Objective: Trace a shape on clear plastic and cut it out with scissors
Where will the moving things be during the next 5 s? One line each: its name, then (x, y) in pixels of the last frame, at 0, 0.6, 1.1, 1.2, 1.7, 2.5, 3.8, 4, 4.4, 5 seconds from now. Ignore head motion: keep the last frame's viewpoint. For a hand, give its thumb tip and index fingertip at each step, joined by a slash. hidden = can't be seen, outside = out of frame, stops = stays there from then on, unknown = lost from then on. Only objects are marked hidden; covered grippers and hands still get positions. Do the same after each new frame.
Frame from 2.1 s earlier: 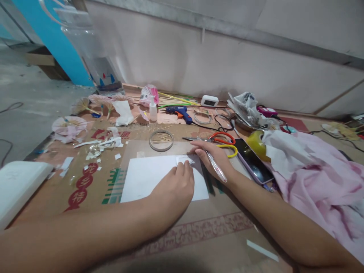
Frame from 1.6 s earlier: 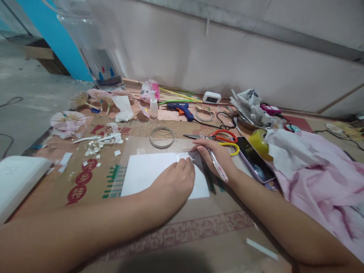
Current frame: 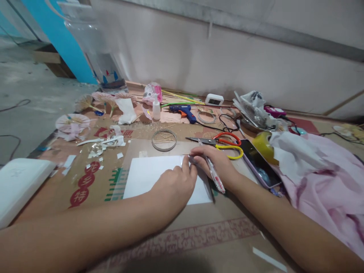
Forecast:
clear pen with pink pattern: (214, 174) (212, 175) (212, 175) (211, 175) (211, 175) (211, 173) (221, 172) (219, 172) (219, 172) (226, 168)
right hand: (194, 158)/(191, 153) (193, 160)/(187, 157) (193, 161)/(187, 158) (192, 161)/(187, 158) (192, 161)/(187, 158) (193, 160)/(188, 157) (196, 156)/(189, 150) (195, 156)/(187, 151) (194, 157)/(188, 151) (201, 153)/(191, 149)

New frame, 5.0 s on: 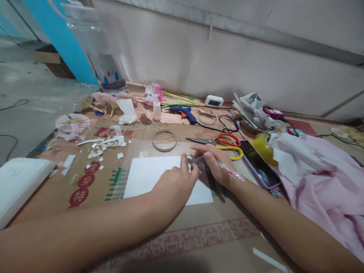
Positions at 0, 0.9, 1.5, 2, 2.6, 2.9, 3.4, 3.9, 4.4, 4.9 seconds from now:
clear pen with pink pattern: (226, 168) (214, 164) (214, 164) (214, 164) (222, 163) (225, 163) (222, 158) stops
right hand: (201, 153)/(191, 149) (194, 158)/(199, 159) (193, 157)/(198, 158) (194, 157)/(198, 159) (199, 153)/(200, 151) (199, 150)/(205, 153) (200, 148)/(206, 155) (200, 148)/(207, 155) stops

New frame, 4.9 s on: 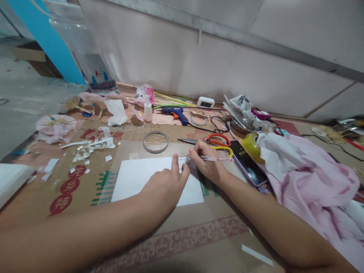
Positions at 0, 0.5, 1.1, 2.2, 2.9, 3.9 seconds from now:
clear pen with pink pattern: (210, 159) (209, 158) (209, 159) (222, 163) (277, 175) (221, 171)
left hand: (172, 180)/(184, 165) (173, 181)/(184, 166) (173, 180)/(184, 166) (176, 172)/(178, 169) (160, 138)/(160, 140) (158, 136)/(152, 139)
right hand: (189, 151)/(196, 157) (189, 150)/(196, 157) (188, 150)/(195, 156) (196, 150)/(200, 156) (213, 155)/(214, 163) (192, 156)/(191, 161)

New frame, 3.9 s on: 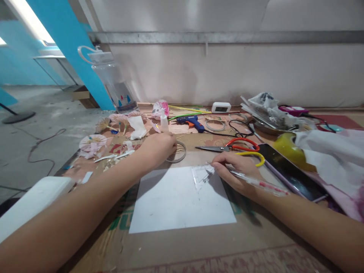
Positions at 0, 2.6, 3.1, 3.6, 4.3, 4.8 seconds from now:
clear pen with pink pattern: (253, 181) (243, 176) (244, 179) (249, 173) (247, 173) (244, 176)
right hand: (214, 164)/(214, 170) (213, 158)/(214, 163) (214, 158)/(212, 161) (217, 154)/(215, 157) (216, 155)/(214, 156) (214, 157)/(212, 159)

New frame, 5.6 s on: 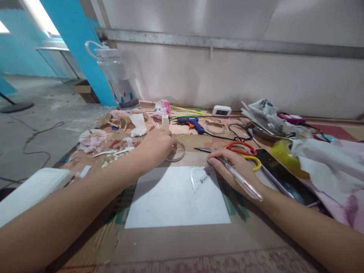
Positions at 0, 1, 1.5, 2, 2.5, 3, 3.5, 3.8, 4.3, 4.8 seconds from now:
clear pen with pink pattern: (239, 177) (238, 177) (237, 177) (242, 177) (238, 184) (230, 179) (242, 179) (239, 187) (236, 192) (233, 192)
clear plastic set square: (198, 177) (198, 177) (198, 177) (198, 177) (198, 177) (198, 172) (202, 171) (204, 172) (202, 174) (202, 174)
left hand: (174, 146)/(170, 151) (167, 149)/(166, 155) (169, 149)/(168, 152) (178, 152)/(176, 155) (193, 168)/(192, 167) (194, 191)/(201, 181) (196, 193)/(204, 177) (197, 195)/(205, 178) (194, 193)/(203, 178) (195, 192)/(202, 178)
right hand: (212, 159)/(210, 161) (211, 160)/(209, 163) (211, 160)/(209, 163) (213, 157)/(208, 157) (208, 164)/(207, 167) (206, 161)/(207, 163) (211, 156)/(206, 155) (209, 161)/(203, 159) (206, 166)/(201, 164) (205, 167)/(200, 165)

